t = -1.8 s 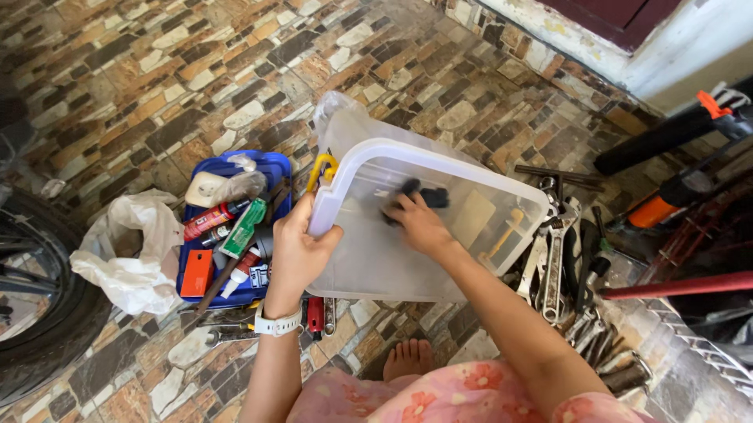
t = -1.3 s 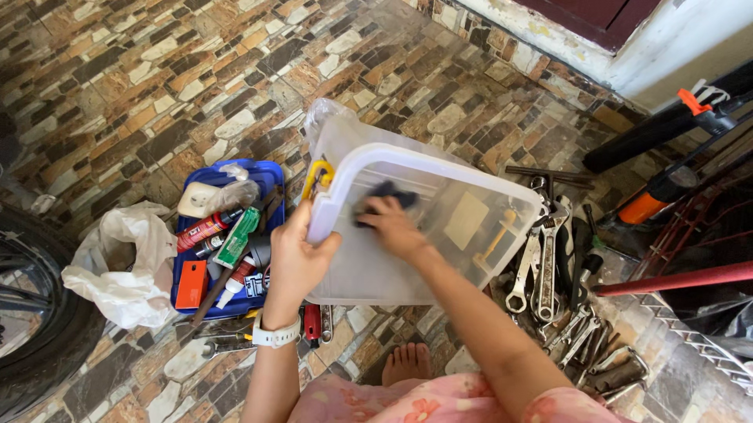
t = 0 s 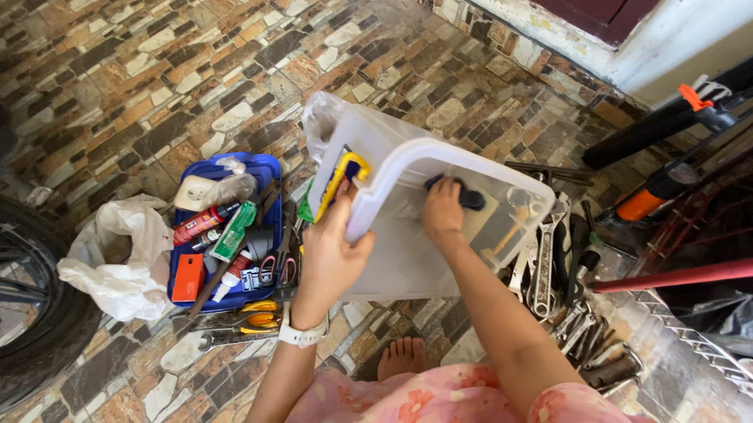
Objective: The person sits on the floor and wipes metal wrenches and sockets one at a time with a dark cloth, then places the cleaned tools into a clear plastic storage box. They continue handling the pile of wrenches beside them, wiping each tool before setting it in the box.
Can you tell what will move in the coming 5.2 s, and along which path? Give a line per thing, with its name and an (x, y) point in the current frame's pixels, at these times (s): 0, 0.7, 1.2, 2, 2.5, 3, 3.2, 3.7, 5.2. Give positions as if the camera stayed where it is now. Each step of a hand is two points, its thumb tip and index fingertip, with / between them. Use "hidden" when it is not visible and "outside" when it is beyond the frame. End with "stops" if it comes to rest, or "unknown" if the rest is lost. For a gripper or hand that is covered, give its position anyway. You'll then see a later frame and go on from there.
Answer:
clear plastic storage box with yellow handles: (418, 206) (425, 155) (420, 213) (416, 201) (415, 208) (402, 184) (397, 194) (405, 183) (436, 183)
dark blue cloth: (458, 193) (514, 232) hidden hidden hidden (502, 201) (495, 215) (426, 215) (427, 223)
left hand: (366, 231)/(354, 197) (378, 261)/(371, 266) (389, 296)/(383, 301) (387, 290)/(379, 293) (393, 300)/(383, 304) (352, 209)/(345, 161) (357, 201)/(352, 146) (375, 180)/(380, 145) (421, 197)/(445, 153)
right hand: (433, 202)/(443, 181) (518, 236)/(542, 206) (486, 226)/(486, 214) (497, 209)/(516, 194) (495, 217)/(512, 200) (516, 200)/(519, 184) (507, 208)/(504, 200) (424, 224)/(437, 203) (379, 220)/(380, 207)

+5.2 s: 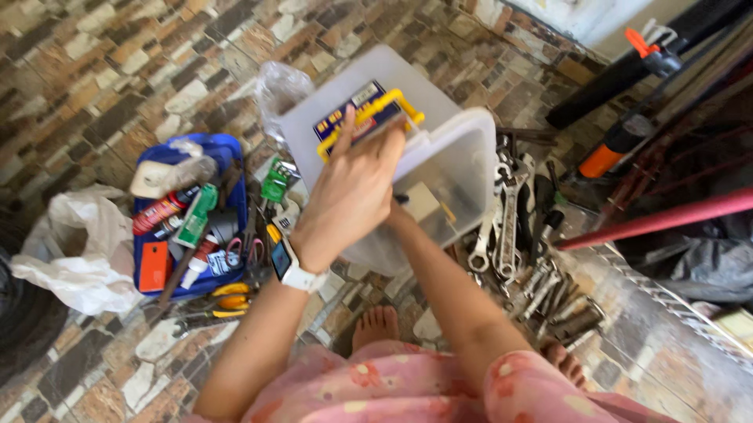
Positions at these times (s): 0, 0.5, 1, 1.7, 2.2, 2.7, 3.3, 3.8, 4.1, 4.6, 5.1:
clear plastic storage box with yellow handles: (391, 159) (381, 154) (366, 157) (366, 161) (367, 168) (388, 182) (377, 165) (365, 156) (367, 160) (363, 155) (371, 159)
dark blue cloth: (401, 200) (391, 199) (382, 198) (391, 242) (414, 234) (387, 132) (399, 151) (405, 160) (395, 162) (379, 166) (388, 177)
left hand: (377, 174)/(396, 126) (362, 176)/(372, 126) (335, 170)/(333, 123) (328, 157)/(323, 116) (334, 148)/(313, 111) (367, 145)/(348, 145) (367, 144)/(345, 126) (361, 142)/(339, 128) (350, 137)/(330, 122) (348, 140)/(329, 134) (368, 140)/(345, 127)
right hand: (352, 200)/(352, 186) (331, 203)/(331, 180) (355, 201)/(361, 194) (389, 259)/(389, 232) (413, 247)/(416, 219) (372, 129)/(368, 119) (335, 148)/(335, 140) (369, 184)/(383, 167) (329, 180)/(335, 174) (355, 203)/(351, 181) (374, 213)/(366, 190)

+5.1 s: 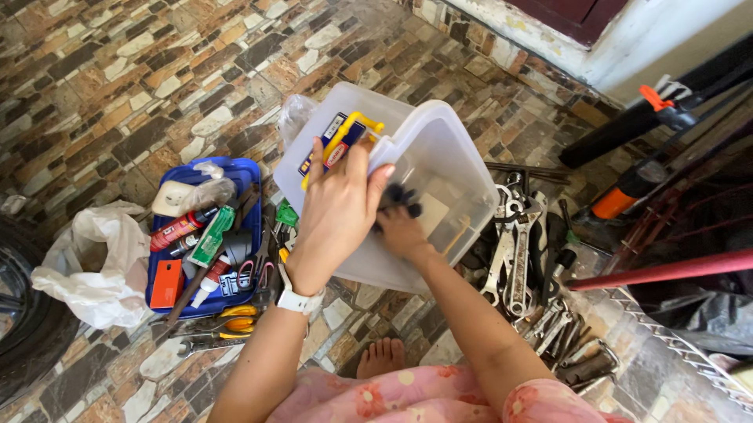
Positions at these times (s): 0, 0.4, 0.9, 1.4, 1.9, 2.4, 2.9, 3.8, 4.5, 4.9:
clear plastic storage box with yellow handles: (388, 186) (390, 188) (389, 193) (387, 191) (387, 190) (380, 182) (372, 181) (373, 224) stops
dark blue cloth: (399, 200) (397, 220) (473, 255) (434, 242) (390, 222) (360, 230) (472, 262) (494, 278) (487, 283) (492, 280)
left hand: (387, 168)/(366, 156) (388, 170)/(361, 167) (386, 171)/(359, 171) (385, 172)/(360, 170) (375, 171)/(354, 164) (363, 162)/(341, 163) (317, 170)/(286, 162) (289, 226)/(281, 217) (402, 257)/(404, 224) (442, 303)/(461, 293)
right hand: (384, 235)/(377, 211) (399, 252)/(381, 229) (465, 284)/(447, 263) (418, 266)/(407, 248) (368, 227)/(374, 210) (347, 245)/(337, 229) (480, 267)/(476, 268) (507, 268)/(498, 270) (501, 272)/(490, 270) (509, 271)/(495, 264)

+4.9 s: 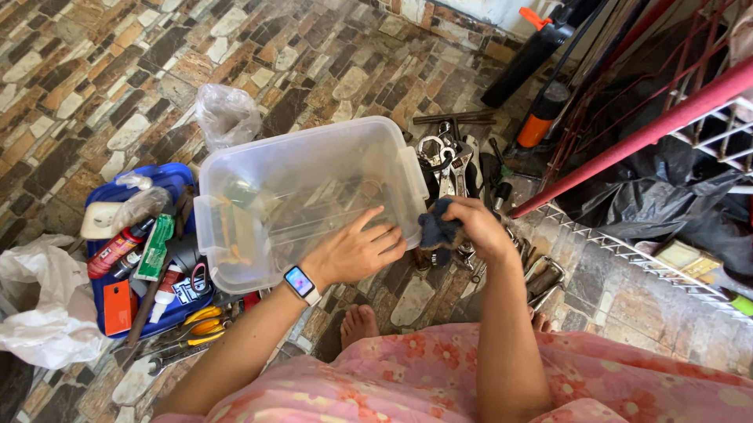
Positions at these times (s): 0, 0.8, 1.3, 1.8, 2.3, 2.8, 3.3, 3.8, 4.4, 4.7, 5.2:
clear plastic storage box with yellow handles: (309, 203) (294, 194) (295, 195) (296, 199) (304, 200) stops
dark blue cloth: (437, 226) (498, 186) (506, 192) stops
bunch of small silver wrenches: hidden (500, 245) (500, 245) (502, 251) (469, 189) (359, 189) (373, 201) stops
left hand: (386, 256)/(402, 242) (413, 239)/(430, 227) (433, 241)/(447, 230) (429, 241)/(444, 230) (429, 189)/(427, 170) (362, 164)/(367, 169) (379, 192)/(378, 194) (381, 198)/(374, 204) (370, 198)/(366, 197) (377, 203)/(373, 204) (378, 200)/(376, 205)
right hand: (447, 212)/(434, 209) (496, 190)/(499, 173) (494, 250)/(519, 259) (497, 255)/(497, 264) (458, 198)/(471, 213) (371, 167)/(376, 167) (396, 157)/(397, 159) stops

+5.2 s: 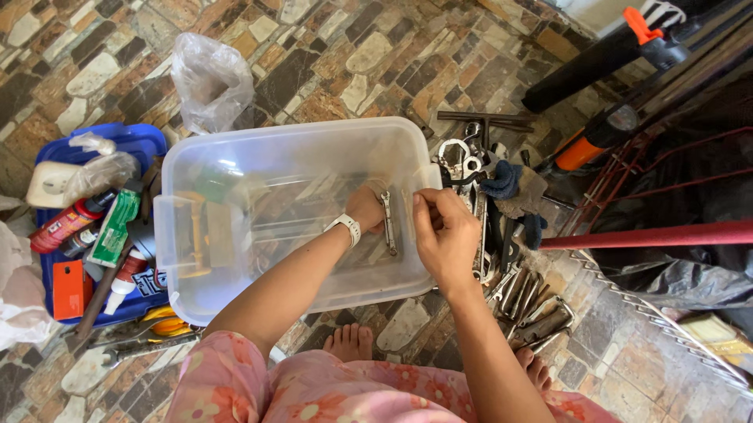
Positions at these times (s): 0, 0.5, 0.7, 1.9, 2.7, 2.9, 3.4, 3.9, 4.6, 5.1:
bunch of silver open-end wrenches: hidden (517, 292) (517, 292) (507, 284) (523, 292) (541, 287) (436, 270) (373, 198) (389, 214) (390, 217)
left hand: (384, 208)/(381, 214) (384, 191)/(375, 191) (418, 200)/(416, 188) (472, 275)/(473, 257) (469, 271)/(468, 255) (469, 274)/(469, 257) (437, 254)/(444, 249) (381, 178)/(380, 180) (392, 204)/(395, 197) (395, 208)/(387, 206)
right hand: (419, 196)/(419, 196) (421, 197)/(421, 196) (431, 199)/(429, 197) (508, 278)/(517, 280) (515, 278)/(530, 287) (534, 270)/(539, 285) (429, 274)/(433, 272) (432, 225)/(434, 199) (426, 212)/(424, 190) (422, 213)/(422, 190)

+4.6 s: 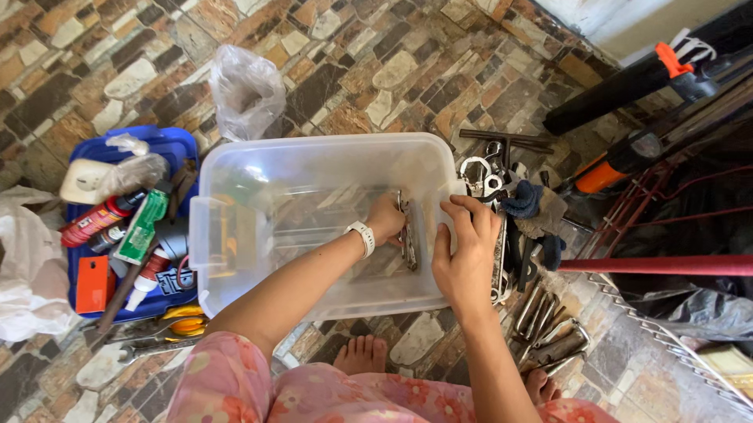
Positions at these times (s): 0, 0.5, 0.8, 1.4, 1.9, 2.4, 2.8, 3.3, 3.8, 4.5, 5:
bunch of slim metal socket tools: (535, 313) (535, 313) (535, 313) (535, 313) (535, 313) (535, 313) (535, 313) (538, 306) (545, 313) (562, 318) (475, 321)
left hand: (407, 216)/(411, 209) (410, 220)/(402, 217) (386, 212)/(378, 214) (402, 240)/(397, 239) (401, 227)/(393, 222) (471, 288)/(480, 281) (475, 321)/(482, 319) (470, 315)/(486, 308) (471, 315)/(486, 308) (485, 333)/(518, 335) (455, 343)/(484, 348)
right hand: (445, 227)/(445, 205) (441, 228)/(442, 205) (441, 229)/(443, 207) (448, 236)/(443, 209) (449, 239)/(444, 210) (499, 240)/(501, 223) (559, 305)/(558, 306) (534, 304)/(542, 310) (534, 308)/(547, 307) (545, 289)/(544, 292) (462, 285)/(462, 288)

